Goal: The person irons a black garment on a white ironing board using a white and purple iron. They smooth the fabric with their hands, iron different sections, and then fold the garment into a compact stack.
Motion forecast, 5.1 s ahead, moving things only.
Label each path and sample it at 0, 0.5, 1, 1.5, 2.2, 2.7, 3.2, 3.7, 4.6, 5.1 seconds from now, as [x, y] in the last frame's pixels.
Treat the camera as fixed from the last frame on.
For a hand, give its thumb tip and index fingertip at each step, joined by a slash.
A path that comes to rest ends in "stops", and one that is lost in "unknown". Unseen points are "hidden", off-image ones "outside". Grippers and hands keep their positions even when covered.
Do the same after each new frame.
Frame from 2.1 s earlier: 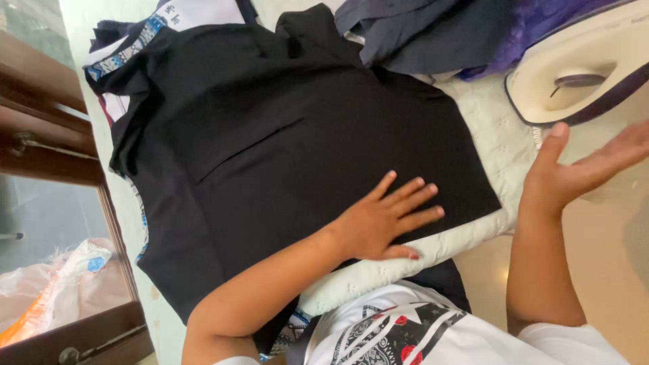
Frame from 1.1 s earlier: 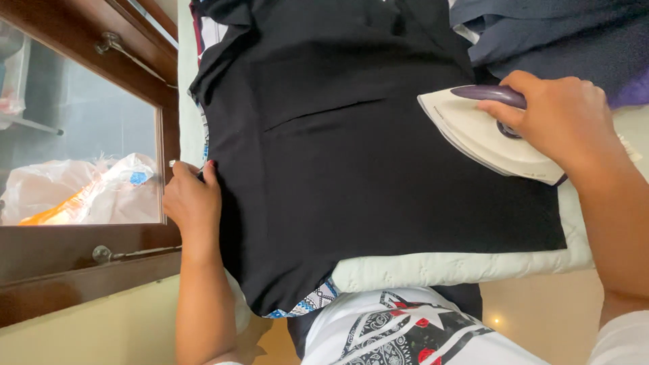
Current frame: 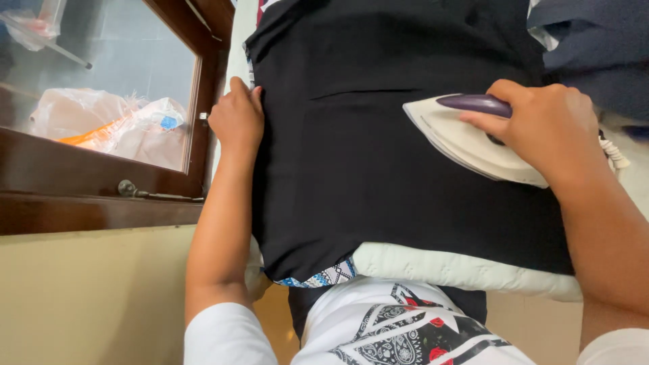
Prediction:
white and purple iron: [482, 137] [392, 141] [397, 107] [567, 138] [517, 169] [562, 245] [505, 147] [412, 209] [323, 134] [293, 162]
black shirt with patterned trim: [390, 132] [393, 108] [383, 143] [399, 132] [387, 134] [379, 137] [386, 131] [391, 128] [403, 117] [391, 121]
left hand: [258, 89]/[240, 95] [249, 86]/[239, 97] [249, 89]/[237, 98] [247, 87]/[236, 94] [246, 88]/[236, 97] [247, 95]/[235, 101] [231, 160]/[224, 175] [225, 155]/[222, 162] [253, 229]/[245, 220] [263, 244]/[267, 237]
right hand: [464, 118]/[493, 105] [376, 137]/[393, 114] [368, 83]/[391, 60] [578, 98]/[605, 90] [511, 157]/[534, 135] [547, 265]/[552, 229] [490, 133]/[518, 111] [393, 239]/[406, 208] [291, 133]/[309, 106] [266, 170]/[264, 147]

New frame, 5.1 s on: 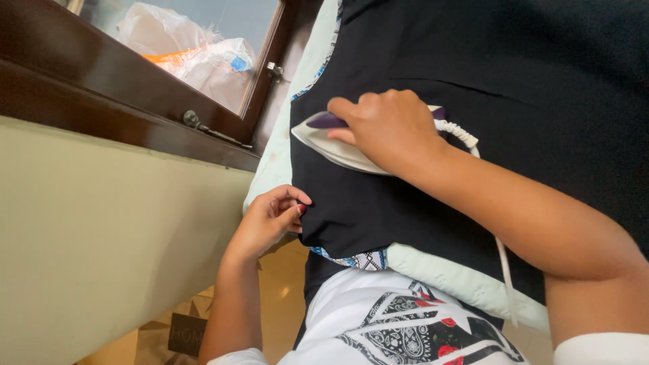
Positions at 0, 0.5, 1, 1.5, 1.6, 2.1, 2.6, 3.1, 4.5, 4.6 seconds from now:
white and purple iron: [360, 137] [375, 184] [436, 186] [399, 160] [437, 172] [599, 144] [463, 75] outside outside [628, 239]
black shirt with patterned trim: [477, 122] [466, 126] [476, 127] [482, 121] [482, 121] [471, 130] [473, 144] [470, 134] stops
left hand: [304, 208]/[309, 202] [301, 220]/[306, 212] [299, 184]/[291, 197] [297, 148]/[278, 176] [298, 103]/[279, 114] outside outside outside [323, 50]/[308, 61] [321, 51]/[307, 63]
right hand: [332, 137]/[337, 113] [353, 194]/[351, 169] [413, 189]/[423, 155] [378, 163]/[388, 139] [426, 174]/[431, 147] [604, 114]/[626, 87] [445, 51]/[461, 29] outside outside [626, 236]/[641, 207]

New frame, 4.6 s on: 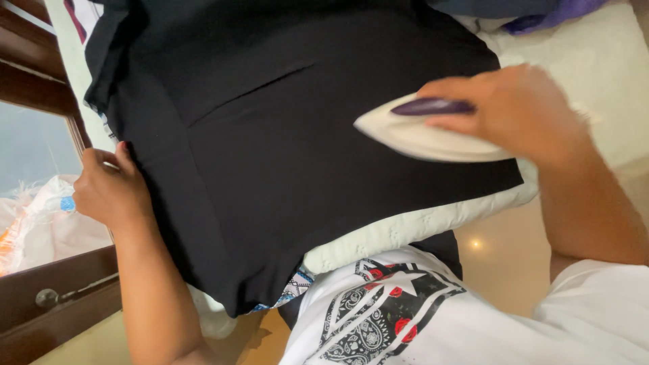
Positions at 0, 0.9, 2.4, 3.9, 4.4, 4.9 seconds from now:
white and purple iron: [438, 124] [485, 162] [335, 110] [400, 77] [422, 161] [355, 144]
black shirt with patterned trim: [289, 122] [287, 130] [276, 132] [281, 126] [277, 128] [266, 130]
right hand: [435, 123]/[428, 93] [485, 158]/[488, 135] [322, 102]/[312, 72] [379, 52]/[386, 23] [422, 161]/[417, 135] [350, 150]/[335, 120]

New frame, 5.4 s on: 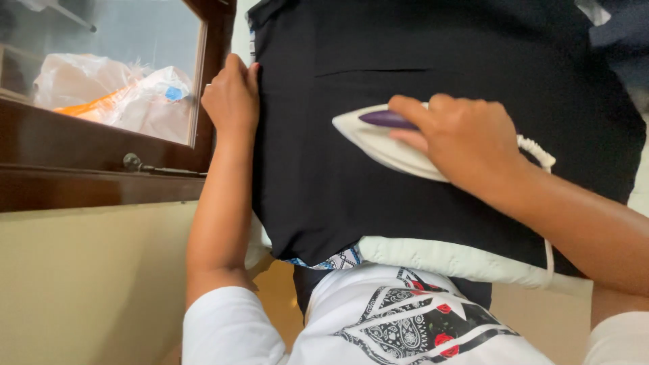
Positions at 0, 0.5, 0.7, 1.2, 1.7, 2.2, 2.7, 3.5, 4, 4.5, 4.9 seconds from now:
white and purple iron: [406, 139] [373, 176] [347, 150] [314, 108] [492, 168] [590, 85] [388, 63] [566, 174] [605, 205] outside outside
black shirt with patterned trim: [396, 96] [396, 106] [394, 97] [407, 103] [405, 108] [405, 108] [404, 122] [411, 114] [414, 120] stops
left hand: [255, 66]/[239, 77] [243, 68]/[235, 80] [213, 99]/[210, 116] [252, 187]/[236, 179] [273, 134]/[260, 117] [276, 43]/[251, 47] [253, 50]/[252, 43] [263, 55]/[253, 43] [270, 139]/[244, 113] [262, 145]/[238, 123] [256, 147]/[223, 119]
right hand: [395, 139]/[400, 108] [353, 201]/[352, 178] [326, 164]/[315, 134] [287, 112]/[297, 86] [479, 187]/[478, 153] [592, 59]/[622, 29] [357, 48]/[374, 30] [535, 177]/[555, 144] [566, 202]/[592, 178] unknown

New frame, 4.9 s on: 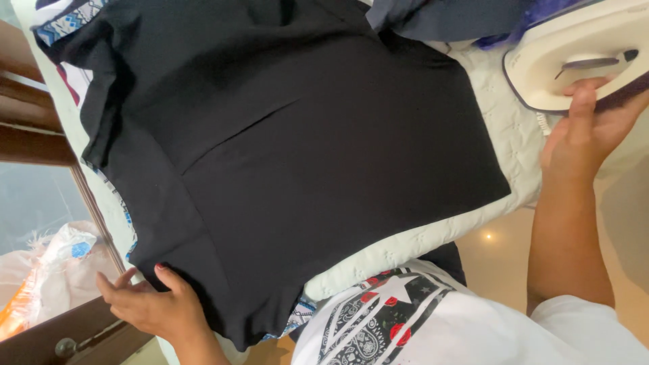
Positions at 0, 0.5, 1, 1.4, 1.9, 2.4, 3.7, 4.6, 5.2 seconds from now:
white and purple iron: [578, 61] [520, 94] stops
black shirt with patterned trim: [284, 157] [284, 157] [284, 159] [283, 161] [291, 188] [307, 202] [310, 184] [311, 177] [309, 174]
left hand: [155, 270]/[99, 276] [151, 293]/[139, 287] [149, 255]/[149, 250] [154, 264]/[152, 279] [142, 335]/[140, 342] [184, 364]/outside [119, 199]/[122, 210] [113, 159]/[108, 183] [107, 146]/[92, 160]
right hand: [588, 88]/[631, 68] [552, 149]/[562, 139] [465, 121]/[483, 114] [452, 121]/[472, 113] [506, 132]/[510, 135] [518, 172]/[525, 177] [347, 63]/[343, 27] [337, 46]/[327, 13] [339, 46]/[330, 12]

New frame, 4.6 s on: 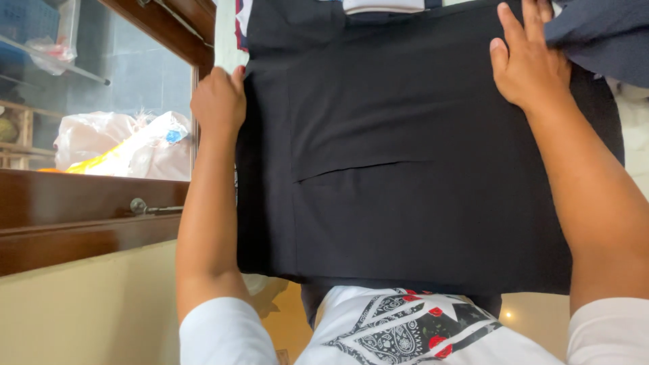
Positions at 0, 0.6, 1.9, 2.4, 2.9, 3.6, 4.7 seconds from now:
white and purple iron: outside outside outside outside [616, 97] [419, 93] [449, 123]
left hand: [240, 69]/[225, 87] [239, 56]/[224, 62] [377, 194]/[376, 143] [446, 199]/[459, 142] [222, 102]/[209, 107] [223, 107]/[217, 119] [221, 109]/[217, 121]
right hand: [495, 44]/[503, 7] [498, 44]/[506, 7] outside unknown

